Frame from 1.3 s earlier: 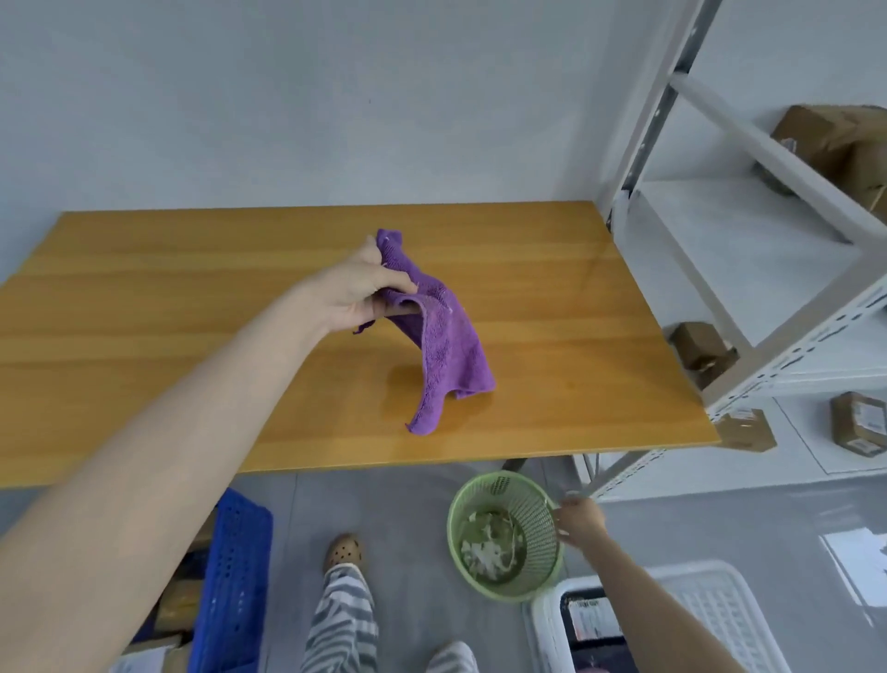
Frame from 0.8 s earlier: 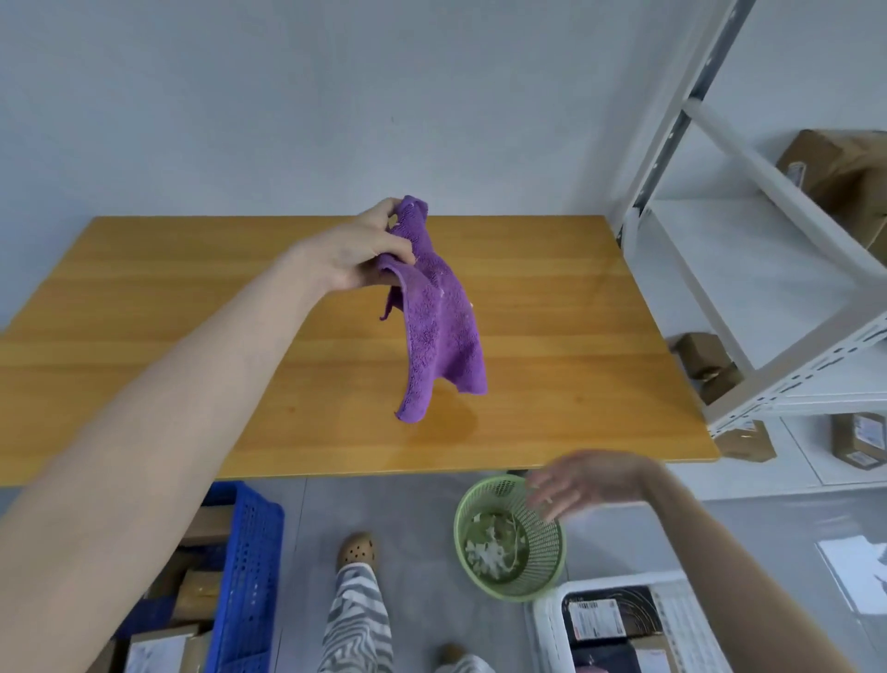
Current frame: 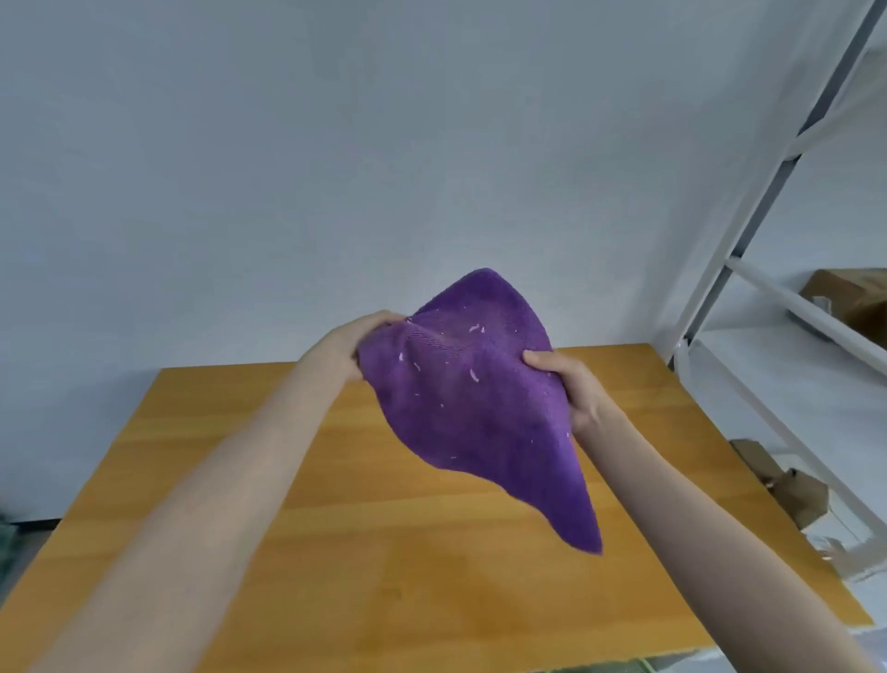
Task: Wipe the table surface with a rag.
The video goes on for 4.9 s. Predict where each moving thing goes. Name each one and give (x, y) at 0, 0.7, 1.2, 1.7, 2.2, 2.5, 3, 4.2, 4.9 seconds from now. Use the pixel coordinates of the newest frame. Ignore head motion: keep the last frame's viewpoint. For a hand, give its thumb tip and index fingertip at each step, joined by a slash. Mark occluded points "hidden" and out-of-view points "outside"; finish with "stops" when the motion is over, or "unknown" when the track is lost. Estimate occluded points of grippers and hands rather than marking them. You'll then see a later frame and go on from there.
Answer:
purple rag: (478, 389) (417, 363) (428, 353) (382, 363) (398, 339) (404, 329) (454, 357) (499, 344) (640, 363)
left hand: (410, 322)/(411, 332) (371, 315)/(374, 286) (363, 292)/(366, 269) (358, 288)/(367, 262) (330, 286)/(338, 273) (327, 276)/(325, 272) (420, 381)/(435, 359) (473, 309)/(458, 286) (586, 336)/(588, 330)
right hand: (524, 363)/(489, 353) (496, 337)/(495, 338) (510, 329)/(503, 327) (459, 389)/(461, 410) (494, 315)/(491, 311) (505, 303)/(506, 301) (455, 238)/(448, 242) (535, 316)/(540, 301) (671, 352)/(674, 357)

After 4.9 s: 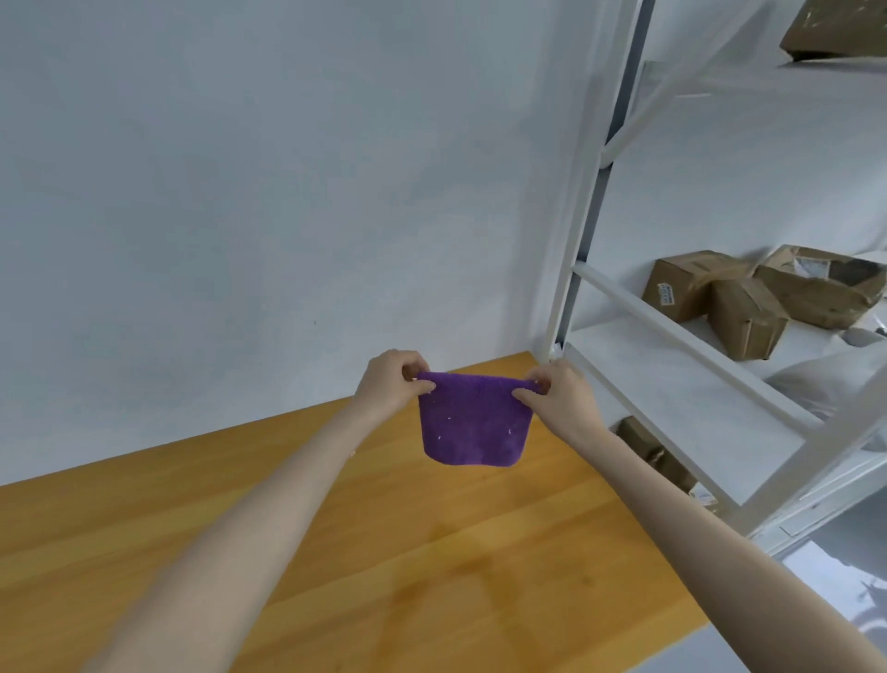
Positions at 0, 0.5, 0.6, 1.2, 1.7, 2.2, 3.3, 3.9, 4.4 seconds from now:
purple rag: (475, 418) (530, 570) (533, 584) (531, 562) (624, 569) (665, 578) hidden (659, 578) (659, 578)
left hand: (429, 385)/(429, 380) (491, 604)/(503, 553) (490, 621)/(509, 563) (489, 540)/(483, 548) (599, 588)/(600, 581) (626, 607)/(651, 593) (316, 483)/(320, 461) (400, 572)/(403, 547) outside
right hand: (517, 387)/(521, 392) (583, 607)/(553, 563) (589, 624)/(555, 572) (553, 545)/(571, 542) (649, 578)/(642, 526) (680, 593)/(704, 630) (356, 476)/(347, 448) (422, 561)/(409, 548) outside

